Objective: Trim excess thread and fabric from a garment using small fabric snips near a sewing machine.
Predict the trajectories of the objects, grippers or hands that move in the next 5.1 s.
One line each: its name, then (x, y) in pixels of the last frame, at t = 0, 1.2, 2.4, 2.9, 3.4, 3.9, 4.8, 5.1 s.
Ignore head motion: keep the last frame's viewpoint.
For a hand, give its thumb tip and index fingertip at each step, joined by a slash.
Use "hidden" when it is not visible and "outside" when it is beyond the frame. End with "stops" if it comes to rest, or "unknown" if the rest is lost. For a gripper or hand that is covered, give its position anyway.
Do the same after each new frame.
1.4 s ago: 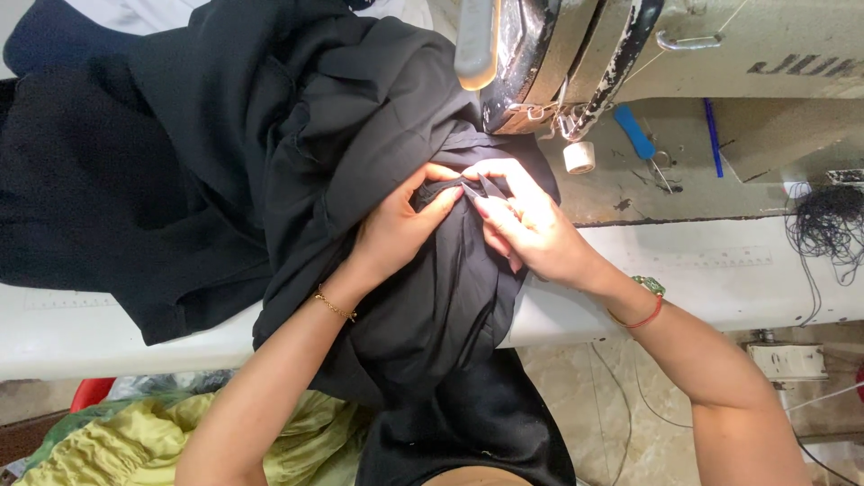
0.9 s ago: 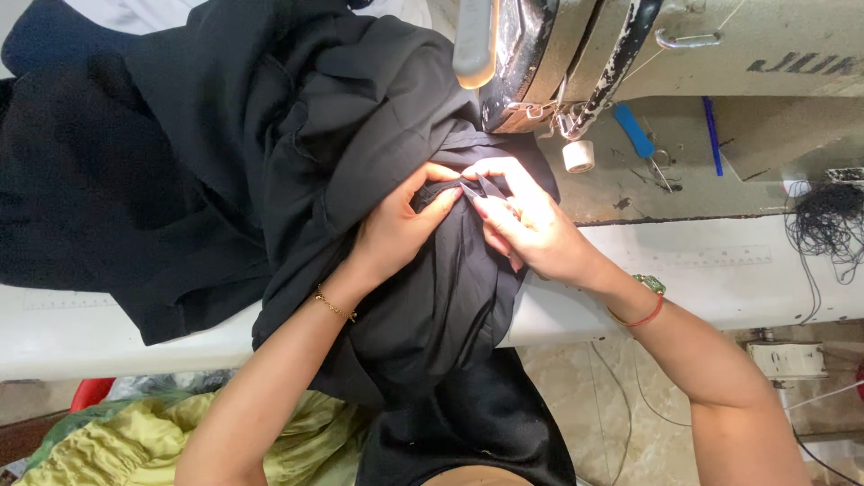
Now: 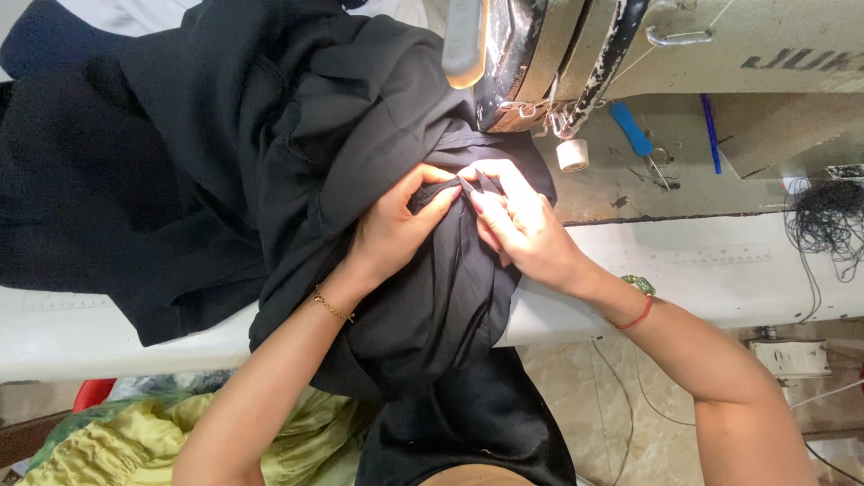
small black thread snips: (486, 204) (485, 209) (481, 199) (484, 199) (483, 218) (506, 191) stops
right hand: (478, 203)/(466, 179) (476, 206)/(463, 180) (470, 202)/(462, 170) (471, 195)/(462, 169) (466, 216)/(454, 193) (502, 184)/(500, 174) (490, 186)/(496, 178) (490, 193)/(485, 165)

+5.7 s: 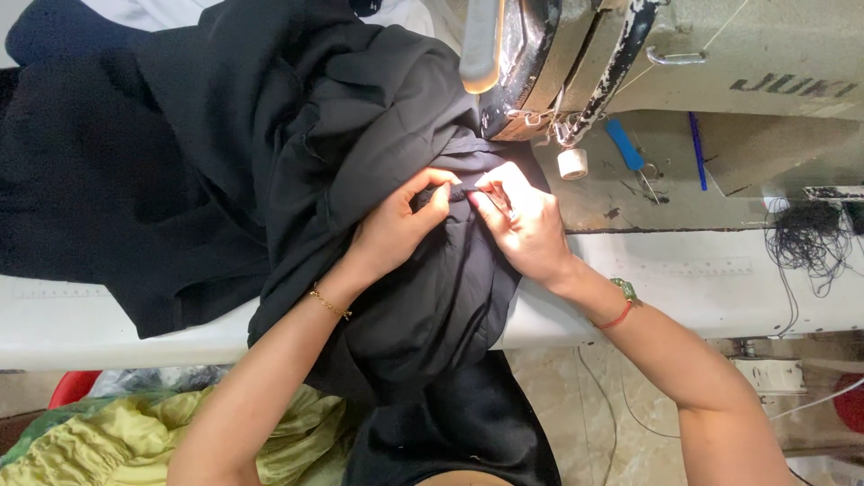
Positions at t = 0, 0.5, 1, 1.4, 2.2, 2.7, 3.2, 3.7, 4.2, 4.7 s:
right hand: (475, 197)/(487, 189) (479, 194)/(490, 191) (490, 202)/(478, 175) (476, 214)/(469, 181) (475, 209)/(471, 182) (479, 209)/(474, 179) (479, 208)/(470, 178) (481, 200)/(467, 180) (474, 209)/(469, 183) (486, 199)/(474, 176)

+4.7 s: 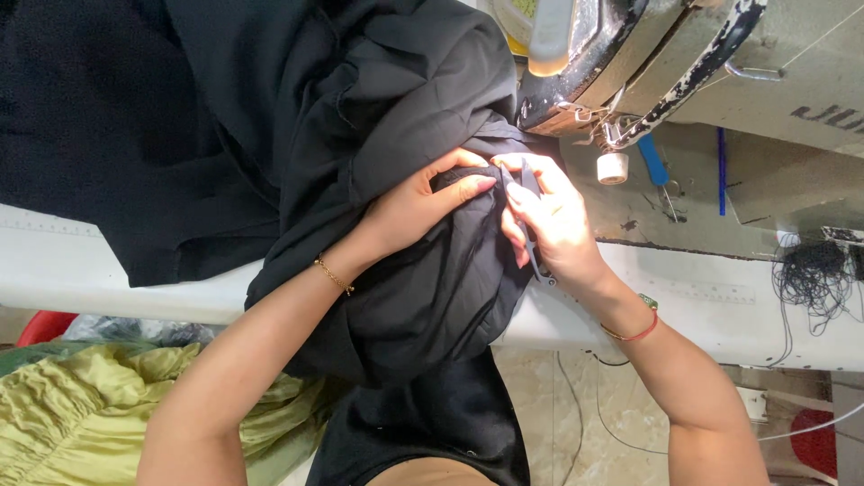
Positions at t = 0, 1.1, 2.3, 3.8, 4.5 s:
small black thread snips: (527, 212) (528, 194) (508, 199) (507, 200) (536, 188)
right hand: (512, 192)/(500, 166) (515, 198)/(515, 167) (496, 202)/(494, 160) (498, 201)/(493, 164) (502, 190)/(511, 172)

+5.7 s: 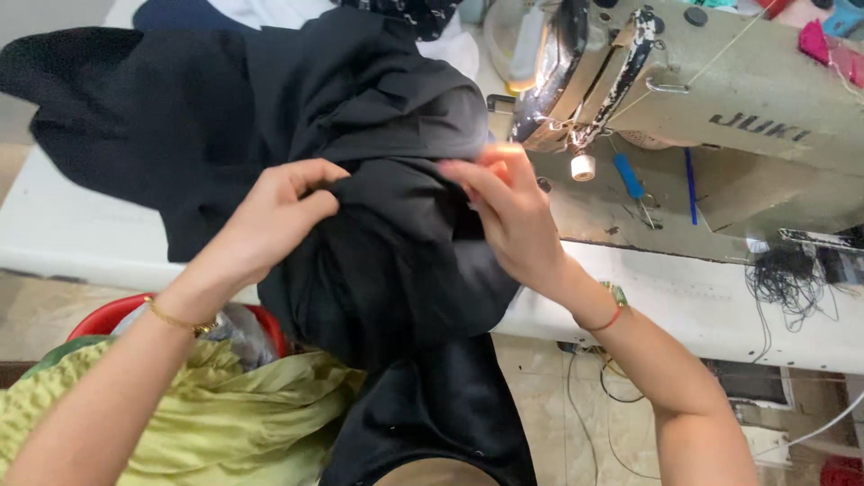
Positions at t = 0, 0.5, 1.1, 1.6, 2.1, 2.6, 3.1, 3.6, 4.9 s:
black garment: (321, 173) (342, 161) (258, 168) (214, 154) (233, 181) (233, 185) (239, 194) (245, 209) (243, 215)
small black thread snips: (486, 193) (453, 199) (421, 205) (270, 205) (359, 193) (456, 179) (462, 194) (442, 210) (439, 212)
left hand: (339, 203)/(359, 194) outside/(245, 21) (169, 15)/(175, 27) (252, 15)/(249, 14) (402, 193)/(426, 178) (422, 184)/(429, 179) (420, 183)/(420, 184) (419, 190)/(423, 190) (417, 196)/(425, 192)
right hand: (473, 189)/(447, 170) (367, 68)/(361, 41) (419, 202)/(410, 173) (271, 219)/(269, 212) (451, 296)/(425, 273) (435, 180)/(435, 174) (452, 198)/(443, 169) (430, 206)/(422, 171) (428, 211)/(421, 173)

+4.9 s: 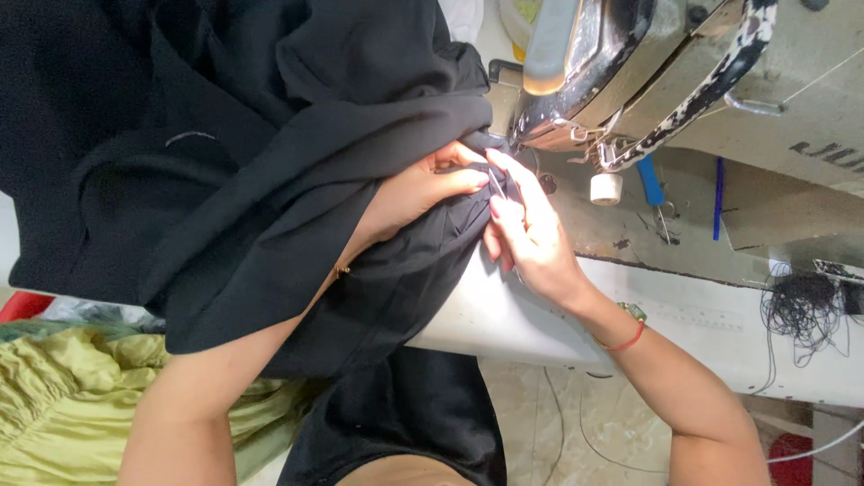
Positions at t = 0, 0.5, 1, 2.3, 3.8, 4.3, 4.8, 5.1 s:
right hand: (495, 207)/(491, 157) (492, 206)/(487, 159) (499, 207)/(493, 172) (500, 207)/(501, 161) (499, 204)/(503, 159) (501, 201)/(501, 163) (508, 212)/(504, 179) (482, 254)/(463, 236)

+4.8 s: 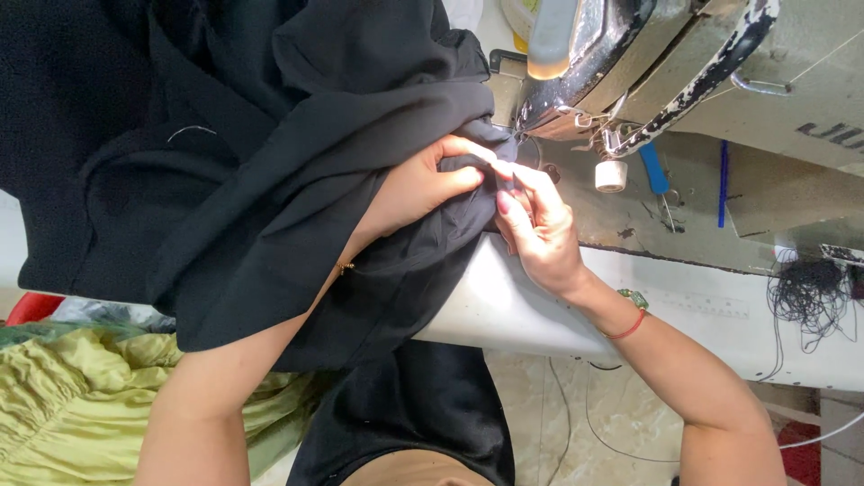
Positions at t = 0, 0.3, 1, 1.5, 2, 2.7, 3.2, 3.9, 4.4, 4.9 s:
right hand: (505, 200)/(500, 167) (480, 243)/(460, 224) (505, 191)/(501, 150) (499, 193)/(500, 149) (499, 190)/(500, 148) (501, 189)/(501, 150) (500, 188)/(500, 154) (498, 191)/(502, 149) stops

